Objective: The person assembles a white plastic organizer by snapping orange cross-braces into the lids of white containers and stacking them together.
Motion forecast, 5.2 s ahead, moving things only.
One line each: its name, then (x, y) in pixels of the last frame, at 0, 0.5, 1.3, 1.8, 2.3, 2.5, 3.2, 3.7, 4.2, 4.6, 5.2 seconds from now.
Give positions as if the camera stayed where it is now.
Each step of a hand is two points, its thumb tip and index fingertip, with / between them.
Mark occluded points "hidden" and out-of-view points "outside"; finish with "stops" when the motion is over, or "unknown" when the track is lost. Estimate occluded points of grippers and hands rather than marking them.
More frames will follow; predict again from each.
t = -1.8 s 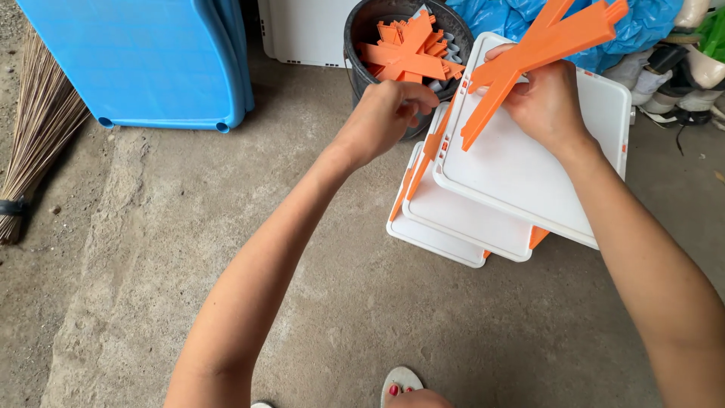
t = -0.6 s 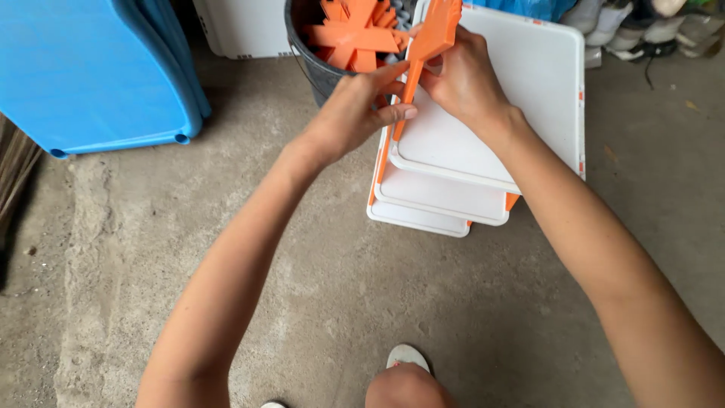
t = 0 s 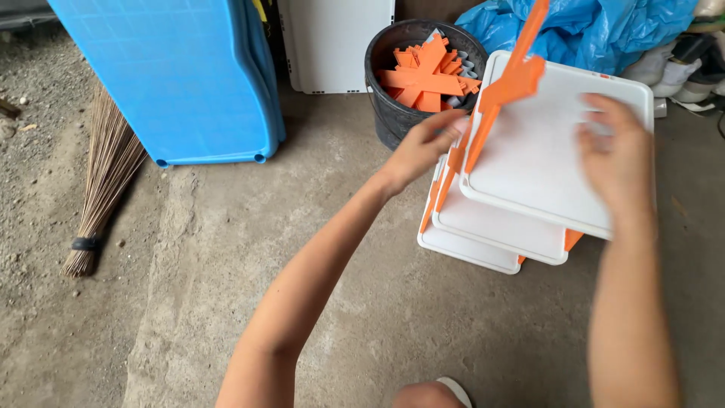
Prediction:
white tiered plastic organizer: (544, 164) (534, 156) (287, 146) (270, 147) stops
orange cross-brace: (503, 88) (480, 76) (172, 109) (136, 106) stops
orange cross-brace: (426, 78) (426, 78) (426, 78) (417, 80) (434, 2) outside (308, 0) (265, 39) outside (262, 12) (265, 16)
left hand: (465, 130)/(463, 113) (448, 116)/(458, 106) (173, 138)/(196, 123) (215, 155)/(130, 125) (306, 118)/(306, 106) (318, 130)/(307, 96) (287, 50)/(257, 40) (270, 28)/(270, 20) (269, 82)/(244, 36) (279, 111)/(266, 99) (238, 85)/(245, 54)
right hand: (583, 131)/(587, 100) (629, 137)/(633, 129) (381, 90)/(380, 93) (430, 103)/(435, 81) (441, 36)/(432, 35) (421, 27)/(410, 19) (330, 38)/(325, 39) (327, 52)/(331, 20) outside (279, 12)/(289, 10) (281, 22)/(292, 26)

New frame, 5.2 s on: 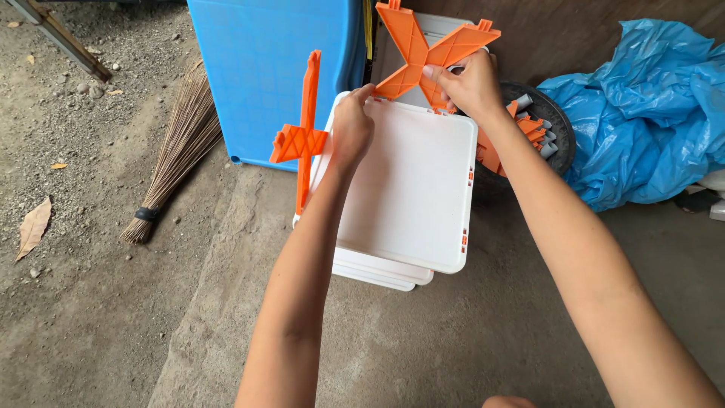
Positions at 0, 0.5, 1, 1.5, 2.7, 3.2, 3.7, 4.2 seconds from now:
orange cross-brace: (421, 66) (418, 65) (411, 78) (419, 81) (413, 82) stops
orange cross-brace: (491, 152) (491, 152) (491, 152) (491, 152) (529, 121) (541, 149) (528, 168) (502, 173)
left hand: (358, 113)/(372, 85) (358, 120)/(370, 87) (388, 101)/(390, 77) (383, 104)/(391, 91) (423, 164)/(418, 138) (534, 141)/(530, 131) (465, 149)/(465, 135) (428, 193)/(441, 176)
right hand: (426, 69)/(432, 73) (420, 68)/(431, 78) (421, 87)/(425, 87) (433, 112)/(445, 107) (539, 126)/(536, 130) (590, 174)/(563, 173) (517, 166)/(517, 140) (499, 169)/(502, 159)

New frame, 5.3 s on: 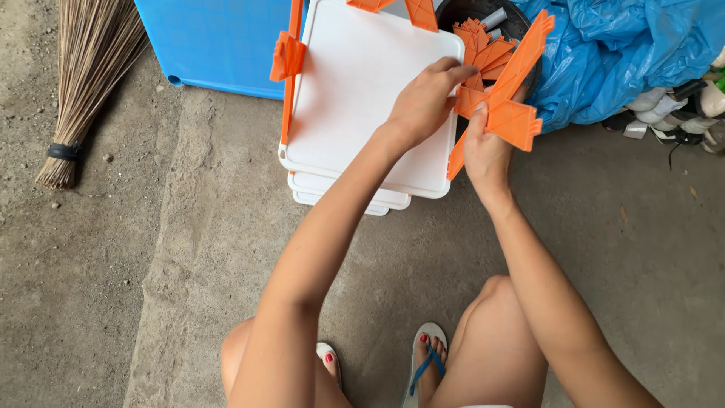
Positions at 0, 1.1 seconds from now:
white tiered plastic organizer: (368, 104) (386, 117)
left hand: (449, 101)/(472, 77) (309, 113)/(263, 75)
right hand: (484, 106)/(491, 91) (461, 132)/(465, 118)

